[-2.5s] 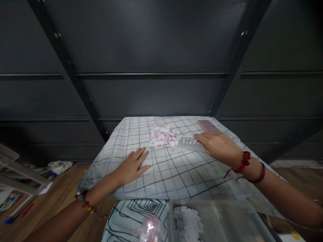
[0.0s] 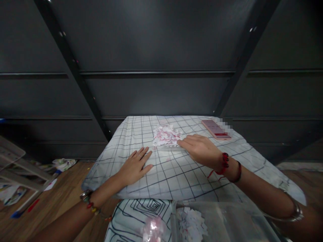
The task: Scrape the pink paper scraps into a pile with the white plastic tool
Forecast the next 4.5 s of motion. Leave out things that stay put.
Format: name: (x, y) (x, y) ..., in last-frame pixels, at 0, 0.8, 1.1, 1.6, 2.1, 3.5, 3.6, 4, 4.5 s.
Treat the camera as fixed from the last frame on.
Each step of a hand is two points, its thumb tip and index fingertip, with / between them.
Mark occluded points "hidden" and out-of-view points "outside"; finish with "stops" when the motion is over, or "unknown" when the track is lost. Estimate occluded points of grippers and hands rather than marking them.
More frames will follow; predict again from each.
white slotted plastic scraper: (172, 147) (172, 147) (171, 153) (175, 153) (160, 179) (195, 137) (194, 139) stops
left hand: (152, 166)/(151, 153) (152, 166)/(151, 152) (153, 171)/(151, 152) (148, 182)/(145, 156) (144, 188)/(143, 157) (161, 167)/(163, 153) stops
right hand: (186, 144)/(178, 145) (184, 142)/(176, 143) (185, 150)/(178, 152) (190, 152)/(181, 151) (177, 177)/(171, 184) (208, 135)/(200, 134) (208, 137)/(199, 135) stops

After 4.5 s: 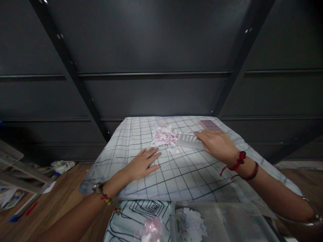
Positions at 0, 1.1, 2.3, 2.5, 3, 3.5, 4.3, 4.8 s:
white slotted plastic scraper: (190, 141) (179, 147) (179, 152) (175, 155) (181, 159) (197, 175) (214, 198) (205, 170)
small white paper scraps: (175, 151) (172, 154) (167, 166) (167, 166) (172, 171) (181, 184) hidden hidden
left hand: (159, 167)/(161, 155) (159, 167)/(161, 155) (156, 175)/(156, 156) (154, 179)/(153, 156) (157, 181)/(155, 156) (160, 190)/(159, 158) (161, 199)/(161, 160) (159, 172)/(159, 155)
right hand: (203, 138)/(195, 137) (194, 144)/(186, 144) (191, 150)/(184, 151) (186, 152)/(180, 156) (195, 152)/(190, 157) (209, 164)/(203, 170) (243, 194)/(222, 196) (225, 165)/(210, 165)

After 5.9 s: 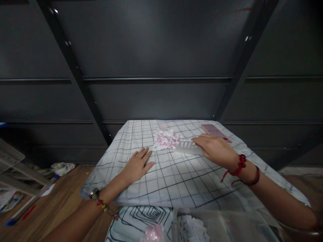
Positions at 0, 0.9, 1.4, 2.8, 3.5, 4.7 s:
white slotted plastic scraper: (188, 147) (187, 146) (181, 145) (176, 145) (177, 145) (174, 149)
right hand: (201, 143)/(193, 144) (201, 145)/(191, 144) (194, 143)/(187, 145) (187, 141)/(184, 144) (186, 141)/(182, 143) (184, 144)/(180, 147)

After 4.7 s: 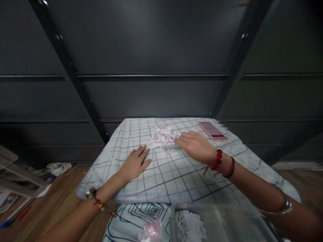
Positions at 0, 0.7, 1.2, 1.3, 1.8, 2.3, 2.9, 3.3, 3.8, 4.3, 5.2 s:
white slotted plastic scraper: (172, 147) (181, 143) (184, 144) (183, 143) (180, 149) (178, 152) (185, 148) (176, 161) (172, 163) (157, 200) (192, 140)
small pink paper scrap: (168, 152) (168, 152) (168, 152) (168, 152) (169, 154) (169, 159) (172, 166) (171, 168) (168, 172) hidden hidden
left hand: (150, 160)/(149, 150) (150, 160)/(149, 150) (150, 160)/(149, 150) (150, 160)/(149, 150) (150, 160)/(149, 150) (150, 160)/(150, 150) (150, 160)/(149, 151) (146, 182)/(146, 161) unknown
right hand: (181, 141)/(177, 144) (194, 141)/(186, 142) (198, 143)/(189, 143) (199, 142)/(189, 142) (192, 144)/(184, 146) (189, 148)/(181, 149) (196, 146)/(190, 148) (195, 161)/(186, 164) (190, 164)/(182, 167) (179, 198)/(170, 203) (203, 136)/(197, 135)

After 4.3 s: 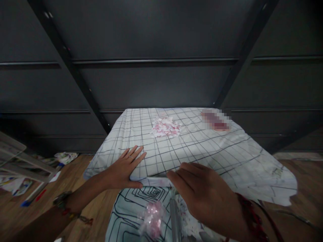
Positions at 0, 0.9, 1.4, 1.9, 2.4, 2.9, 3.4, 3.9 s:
white slotted plastic scraper: (158, 182) (194, 128) (193, 129) (192, 128) (191, 127) (192, 130) (193, 131) (196, 132)
left hand: (142, 187)/(145, 154) (160, 158)/(164, 147) (162, 162)/(169, 150) stops
right hand: (179, 180)/(171, 184) (205, 124)/(198, 124) (207, 125)/(199, 126) (205, 125)/(197, 125) (203, 125)/(195, 124) (206, 126)/(197, 127) (207, 127)/(197, 128) (209, 129)/(200, 129)

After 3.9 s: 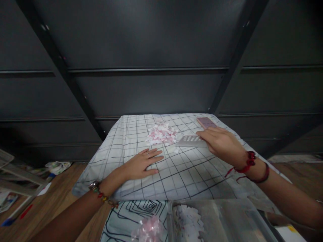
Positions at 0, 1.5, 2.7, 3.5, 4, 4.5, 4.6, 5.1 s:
white slotted plastic scraper: (192, 141) (181, 143) (193, 158) (199, 174) (213, 195) (213, 191) (214, 177) (189, 137)
small white paper scraps: (177, 149) (175, 152) (183, 170) (190, 183) (195, 199) hidden hidden hidden
left hand: (158, 172)/(164, 159) (159, 174)/(166, 161) (159, 189)/(165, 164) (160, 192)/(165, 163) (160, 205)/(165, 165) (160, 204)/(165, 166) unknown
right hand: (205, 138)/(196, 138) (197, 138)/(187, 140) (206, 150)/(200, 153) (218, 167)/(208, 170) (247, 190)/(227, 193) (243, 188)/(228, 190) (238, 173)/(224, 172) (203, 135)/(194, 134)

